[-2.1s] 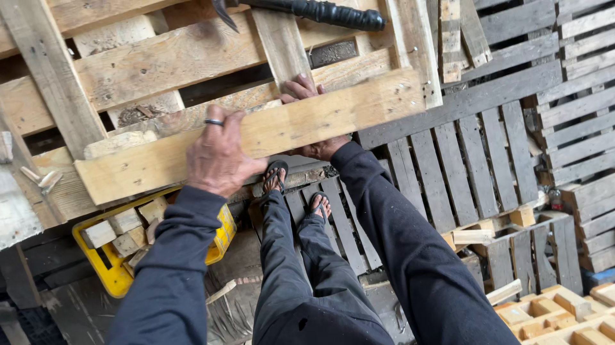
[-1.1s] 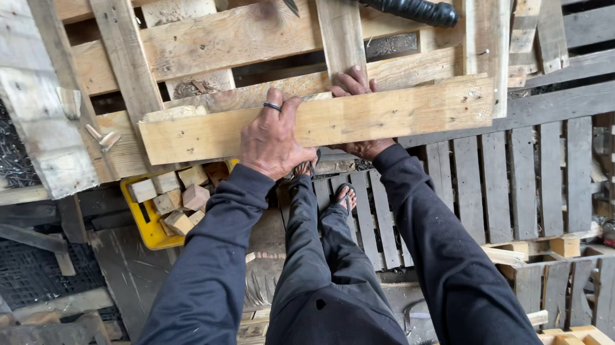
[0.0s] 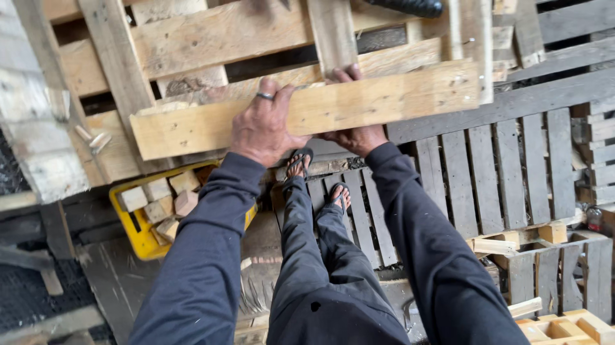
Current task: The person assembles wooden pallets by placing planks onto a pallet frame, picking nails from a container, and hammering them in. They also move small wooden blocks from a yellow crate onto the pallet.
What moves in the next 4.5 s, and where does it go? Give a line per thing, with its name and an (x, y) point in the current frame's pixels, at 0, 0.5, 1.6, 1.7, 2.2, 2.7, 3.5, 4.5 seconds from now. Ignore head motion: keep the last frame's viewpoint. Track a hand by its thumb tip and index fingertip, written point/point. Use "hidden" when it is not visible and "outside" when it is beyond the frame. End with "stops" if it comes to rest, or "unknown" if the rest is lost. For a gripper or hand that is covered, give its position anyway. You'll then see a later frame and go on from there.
light wooden plank with blocks: (309, 109) (313, 119) (311, 111) (309, 109) (311, 106) (309, 108) (312, 108) (299, 97)
left hand: (309, 138)/(291, 85) (294, 155)/(273, 100) (312, 146)/(290, 93) (315, 142)/(296, 88) (288, 142)/(277, 88) (289, 138)/(282, 88) (290, 141)/(283, 87) (271, 166)/(295, 160)
right hand: (310, 135)/(326, 81) (304, 141)/(310, 91) (314, 135)/(315, 86) (315, 133)/(317, 84) (312, 128)/(322, 80) (311, 127)/(323, 79) (309, 127)/(321, 79) (314, 210)/(317, 195)

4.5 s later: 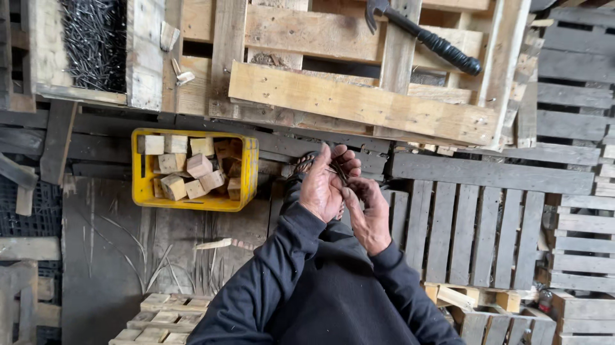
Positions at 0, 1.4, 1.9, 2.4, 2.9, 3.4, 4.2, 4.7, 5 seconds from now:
light wooden plank with blocks: (363, 103) (341, 115) (361, 116) (363, 114) (362, 116) (359, 112) stops
black-handled claw hammer: (420, 34) (415, 40) (444, 61) (402, 192) (412, 173) (453, 195) (584, 227) outside (407, 162)
handful of nails: (339, 173) (358, 126) (356, 110) (363, 111) (366, 119) (351, 82) (351, 77) stops
left hand: (322, 148)/(341, 150) (368, 127)/(368, 121) (372, 114)/(371, 109) (378, 116)/(378, 110) (380, 122)/(380, 115) (359, 81)/(365, 71) (355, 68)/(357, 66) (354, 68)/(355, 66) (351, 65)/(352, 60)
right hand: (344, 193)/(349, 182) (433, 80)/(445, 65) (425, 127)/(429, 128) (379, 224)/(378, 230) (386, 213)/(383, 216) (394, 202)/(396, 204) (542, 244)/(510, 208) (571, 248)/(536, 215) (394, 195)/(395, 203)

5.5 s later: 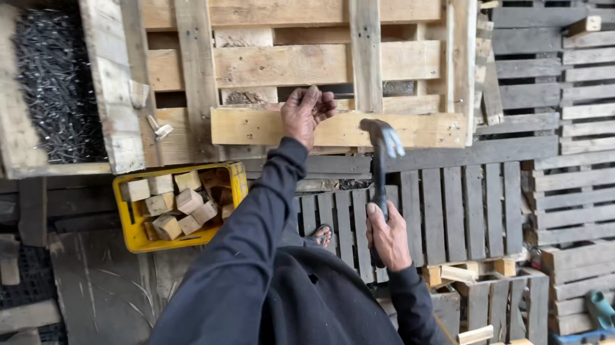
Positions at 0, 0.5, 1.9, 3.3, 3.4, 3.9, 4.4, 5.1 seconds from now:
light wooden plank with blocks: (340, 128) (340, 132) (334, 127) (324, 120) (324, 120) (324, 120) (327, 118) (323, 126)
black-handled claw hammer: (379, 182) (379, 189) (482, 146) (365, 113) (368, 98) (365, 82) stops
handful of nails: (315, 105) (324, 134) hidden hidden hidden hidden (212, 122) hidden
left hand: (319, 89)/(322, 95) (341, 133)/(342, 126) (320, 84)/(314, 83) (300, 78)/(299, 70) (262, 79)/(265, 77) (188, 116)/(197, 116) (222, 121)/(214, 118) (226, 140)/(231, 96)
right hand: (372, 210)/(373, 220) (368, 213)/(367, 223) (447, 218)/(435, 212) (368, 146)/(378, 141) (374, 126)/(388, 113) (276, 187)/(262, 155) (248, 140)/(241, 129) (253, 141)/(260, 102)

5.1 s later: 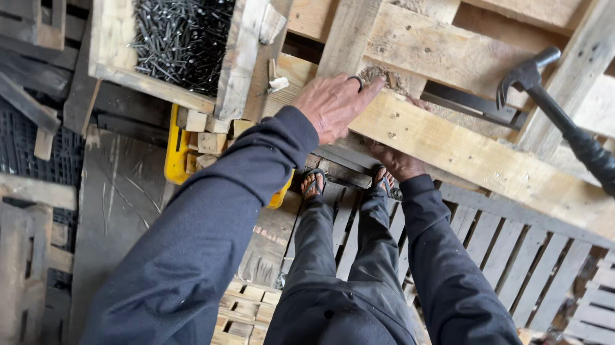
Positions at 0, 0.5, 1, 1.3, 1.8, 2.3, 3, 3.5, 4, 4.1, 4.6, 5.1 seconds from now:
light wooden plank with blocks: (480, 161) (479, 165) (490, 167) (484, 167) (514, 164) (514, 164) (510, 164) (510, 160) (503, 158) (503, 158) (492, 150) (505, 152)
black-handled claw hammer: (567, 129) (567, 129) (567, 129) (567, 129) (567, 129) (541, 115) (452, 197) (451, 172) (460, 166) (467, 175) (433, 186) outside
handful of nails: hidden hidden (332, 113) (330, 110) (333, 155) (361, 149) (366, 99) (368, 101) (364, 91) (343, 78) (354, 81) (353, 88)
left hand: (341, 124)/(376, 75) (338, 131)/(367, 84) (351, 121)/(343, 103) (347, 122)/(341, 104) (326, 138)/(338, 134) (350, 132)/(359, 140) (380, 89)/(376, 83) (383, 90)/(383, 83) (377, 83)/(377, 74) (365, 76)/(363, 69) (372, 86)/(361, 64) (369, 85)/(361, 83)
right hand: (370, 137)/(402, 95) (367, 136)/(398, 97) (366, 135)/(395, 92) (364, 137)/(394, 93) (462, 203)/(466, 183) (548, 149)/(567, 147) (438, 235)/(438, 231) (446, 218)/(450, 218) (450, 210)/(448, 210) (456, 220)/(450, 217) (431, 217)/(430, 221) (572, 309)/(543, 262)

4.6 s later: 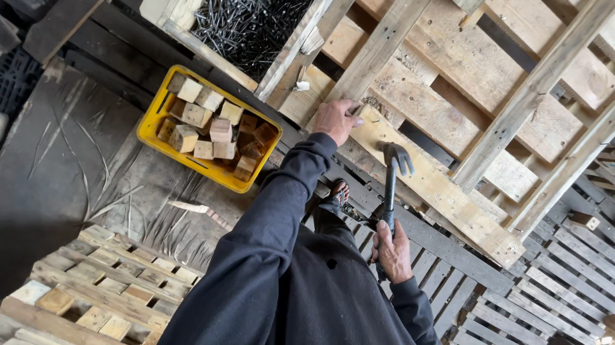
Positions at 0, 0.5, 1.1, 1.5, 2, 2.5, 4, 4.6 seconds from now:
light wooden plank with blocks: (432, 184) (439, 188) (436, 182) (437, 182) (439, 185) (442, 190) (447, 200) (444, 193)
black-handled claw hammer: (389, 201) (533, 285) (562, 302) outside (514, 182) (378, 171) (386, 205) (413, 205)
handful of nails: (354, 110) (351, 115) hidden hidden hidden hidden (358, 137) (362, 139)
left hand: (365, 118)/(361, 100) (363, 117)/(357, 113) (362, 110)/(357, 111) (352, 108)/(345, 102) (350, 107)/(340, 113) (350, 106)/(336, 118) (371, 139)/(372, 132) (375, 137)/(378, 128)
right hand: (382, 223)/(379, 228) (459, 271)/(450, 246) (495, 268)/(482, 228) (533, 284)/(506, 240) (450, 222)/(450, 204) (378, 198)/(378, 200) (375, 226)/(372, 229) (400, 235)/(395, 234)

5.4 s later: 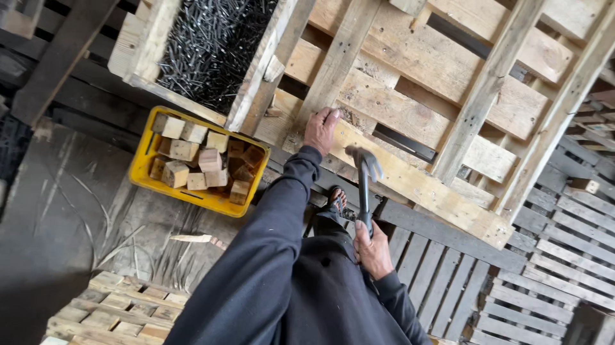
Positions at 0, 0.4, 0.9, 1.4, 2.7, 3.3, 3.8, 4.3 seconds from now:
light wooden plank with blocks: (418, 184) (417, 183) (418, 182) (418, 184) (366, 126) (218, 240) outside outside
black-handled claw hammer: (364, 201) (473, 260) (463, 250) (363, 181) hidden hidden hidden hidden
left hand: (342, 100)/(346, 107) (337, 99)/(342, 105) (333, 98)/(341, 104) (329, 105)/(334, 99) (349, 178)/(354, 181) (249, 281)/(260, 255) outside outside
right hand: (355, 210)/(354, 219) (409, 235)/(392, 234) (403, 234)/(395, 222) (372, 209)/(375, 215) (383, 153)/(387, 147) (272, 243)/(271, 231) (198, 344)/outside outside

